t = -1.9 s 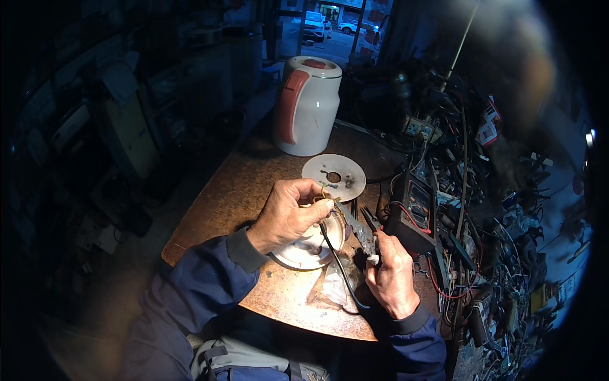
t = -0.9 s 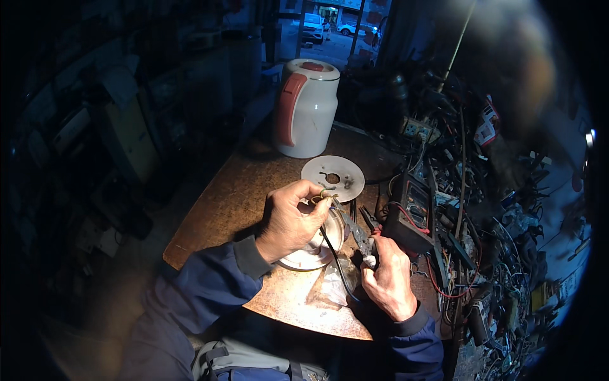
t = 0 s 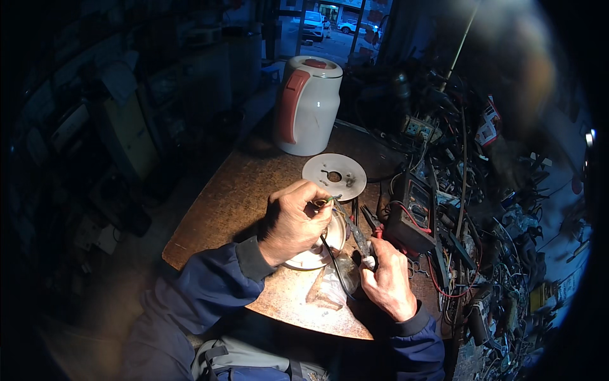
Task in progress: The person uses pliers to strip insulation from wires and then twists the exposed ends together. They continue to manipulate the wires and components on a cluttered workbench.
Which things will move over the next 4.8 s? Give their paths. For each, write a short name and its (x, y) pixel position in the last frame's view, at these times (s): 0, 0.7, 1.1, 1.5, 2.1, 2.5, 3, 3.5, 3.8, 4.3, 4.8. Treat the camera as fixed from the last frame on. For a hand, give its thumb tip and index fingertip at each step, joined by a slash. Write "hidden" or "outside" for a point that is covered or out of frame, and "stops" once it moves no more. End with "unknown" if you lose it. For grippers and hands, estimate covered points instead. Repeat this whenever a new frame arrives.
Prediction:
metal pliers with wrapped handles: (361, 242) (363, 242) (364, 240) (361, 236) (364, 235) (368, 230) (370, 233) (372, 233) (373, 234) (375, 238) (375, 240)
black power cord with colored wire ends: (324, 242) (326, 241) (327, 238) (330, 237) (335, 237) (336, 233) (335, 238) (334, 242) (333, 246) (334, 252) (332, 252)
left hand: (328, 202)/(325, 200) (331, 203)/(329, 202) (333, 204)/(331, 202) (336, 205)/(334, 202) (335, 204)/(338, 201) (334, 200)/(338, 196) (332, 201)/(338, 199) (334, 206)/(339, 204) (333, 209)/(341, 205) (334, 214)/(344, 213) (333, 218)/(344, 217)
right hand: (371, 265)/(370, 243) (371, 265)/(373, 241) (371, 264)/(375, 241) (368, 260)/(373, 232) (371, 260)/(379, 229) (376, 257)/(382, 228) (384, 258)/(389, 229) stops

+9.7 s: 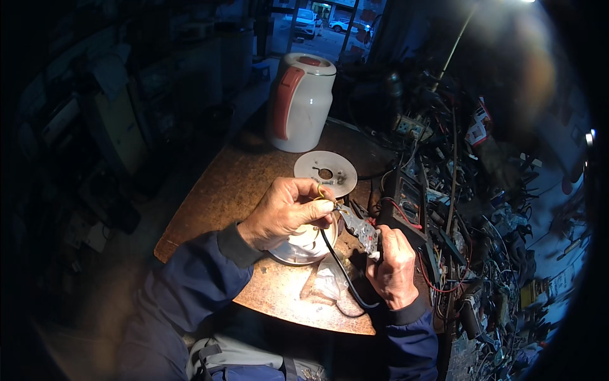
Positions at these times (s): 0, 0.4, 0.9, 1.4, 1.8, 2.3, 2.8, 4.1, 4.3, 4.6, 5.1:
metal pliers with wrapped handles: (365, 234) (362, 233) (362, 233) (370, 227) (377, 223) (373, 225) (360, 230) (359, 234) stops
left hand: (330, 204)/(333, 203) (329, 202)/(331, 194) (330, 203)/(334, 196) (325, 198)/(325, 174) (319, 198)/(323, 189) (319, 211)/(322, 208) (325, 208)/(327, 204) stops

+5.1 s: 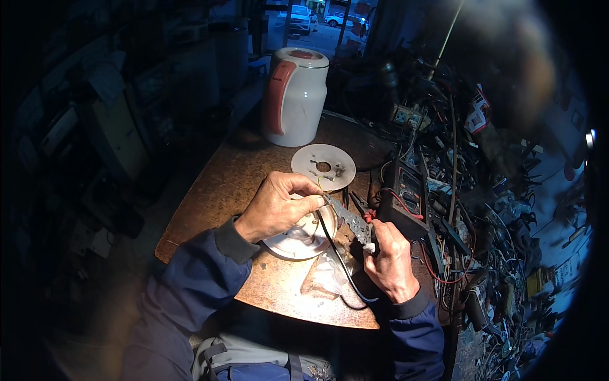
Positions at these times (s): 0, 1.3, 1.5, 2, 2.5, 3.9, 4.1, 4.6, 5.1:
black power cord with colored wire ends: (324, 227) (322, 227) (322, 227) (318, 230) (317, 231) (316, 234) stops
left hand: (322, 203)/(325, 199) (322, 202)/(326, 202) (322, 202)/(326, 202) (319, 205)/(325, 206) (320, 204)/(325, 207) (318, 206)/(324, 208) (318, 207)/(324, 208) (319, 211)/(325, 214) (319, 212)/(322, 215)

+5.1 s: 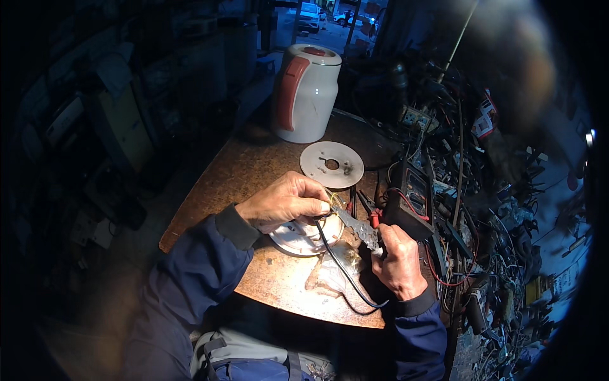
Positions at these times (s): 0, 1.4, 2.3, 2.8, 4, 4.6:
left hand: (327, 209)/(330, 212) (335, 204)/(337, 201) stops

